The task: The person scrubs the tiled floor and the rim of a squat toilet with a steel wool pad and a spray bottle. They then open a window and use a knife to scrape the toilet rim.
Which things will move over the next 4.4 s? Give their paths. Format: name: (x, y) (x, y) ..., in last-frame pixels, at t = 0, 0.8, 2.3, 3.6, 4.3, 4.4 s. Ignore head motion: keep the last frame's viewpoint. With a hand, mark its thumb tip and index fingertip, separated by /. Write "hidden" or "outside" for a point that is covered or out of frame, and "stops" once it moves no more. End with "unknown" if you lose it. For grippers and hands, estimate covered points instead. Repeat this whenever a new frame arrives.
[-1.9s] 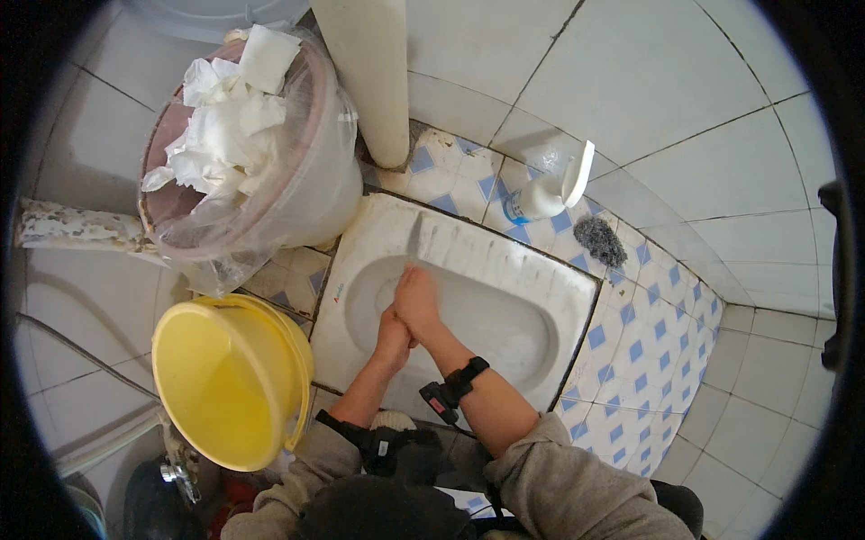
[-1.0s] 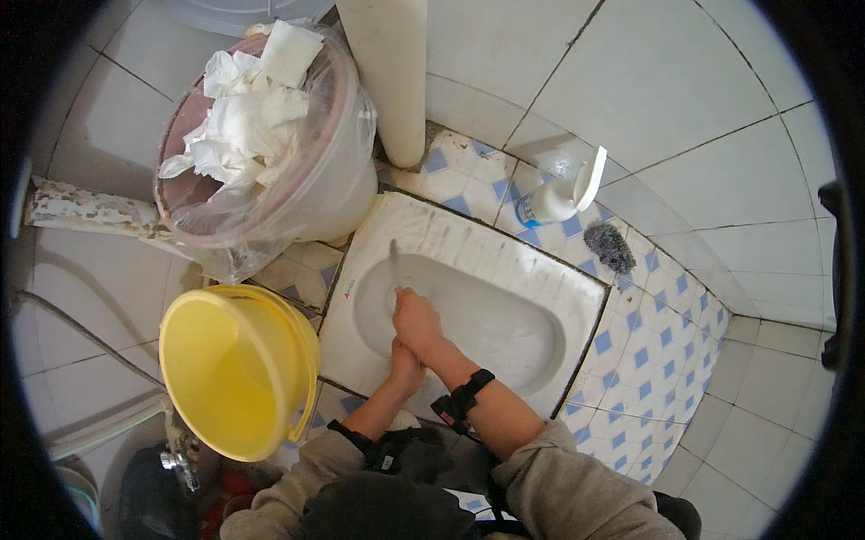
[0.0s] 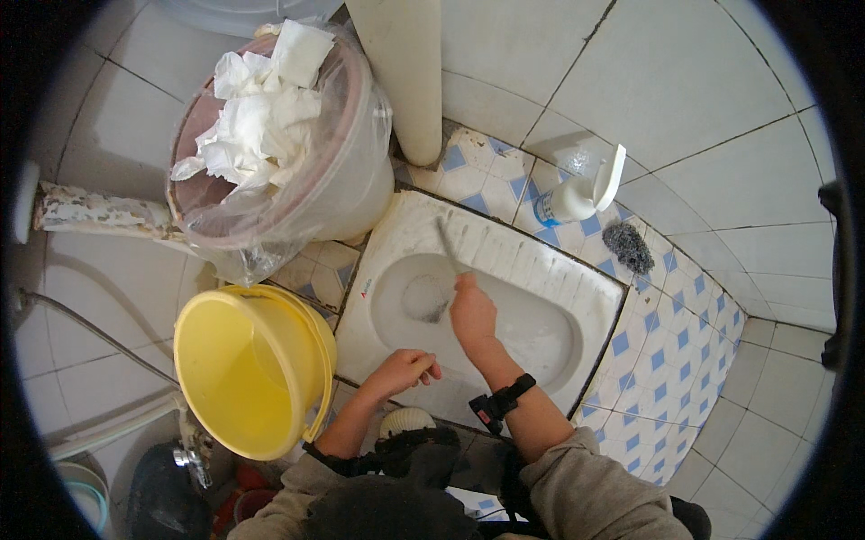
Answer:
small knife with grey metal blade: (453, 263) (463, 252) (478, 236) (461, 225) (463, 235) (472, 222)
left hand: (435, 355)/(436, 373) (467, 403)/(462, 396) (459, 407)/(457, 404) stops
right hand: (449, 289)/(453, 288) (461, 280)/(459, 278) (491, 242)/(498, 237) (495, 258)/(471, 225) (493, 260)/(472, 241) (500, 245)/(482, 225)

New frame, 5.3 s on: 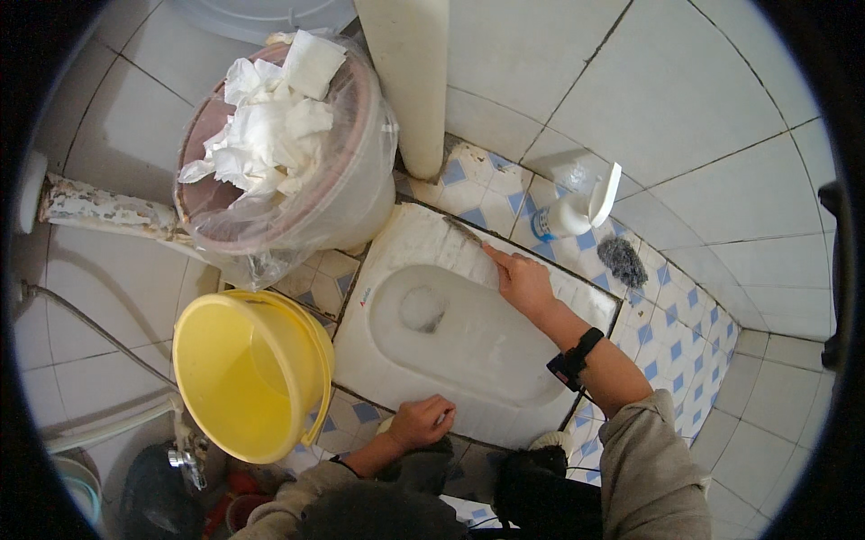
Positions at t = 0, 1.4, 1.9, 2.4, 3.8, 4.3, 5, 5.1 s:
small knife with grey metal blade: (476, 239) (453, 246) (459, 237) (460, 231) (449, 246) (460, 230) (452, 235) (453, 249)
right hand: (496, 275)/(479, 252) (483, 262)/(466, 242) (483, 259)/(466, 238) (481, 255)/(465, 234) (481, 270)/(459, 249) (488, 261)/(468, 231) (480, 267)/(457, 235) (485, 274)/(462, 248)

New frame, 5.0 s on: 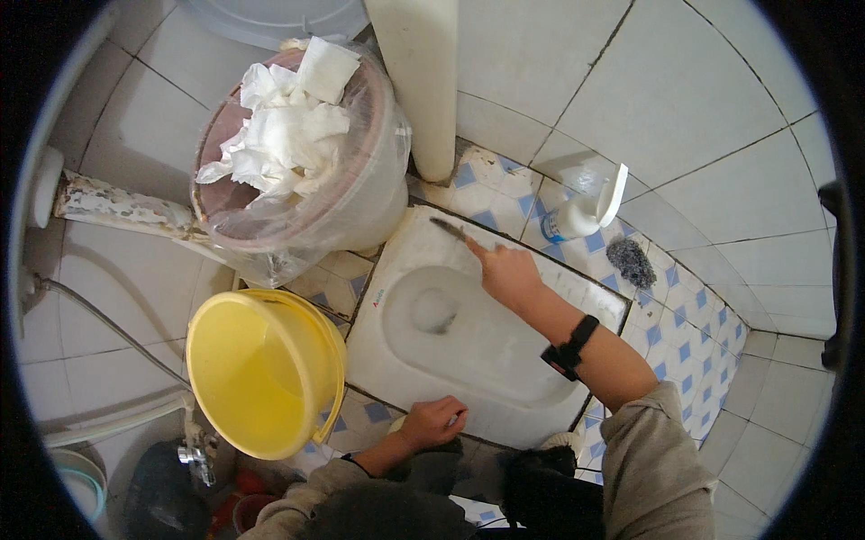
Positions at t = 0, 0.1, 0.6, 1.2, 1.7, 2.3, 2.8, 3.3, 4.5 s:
small knife with grey metal blade: (464, 238) (465, 251) (466, 243) (447, 260) (439, 261) (453, 234) (453, 230) (453, 239) (448, 226)
right hand: (491, 269)/(469, 238) (496, 276)/(473, 251) (489, 267)/(472, 244) (481, 275)/(461, 253) (472, 282)/(449, 261) (476, 262)/(458, 235) (480, 260)/(459, 231) (477, 266)/(454, 243) (471, 269)/(447, 239)

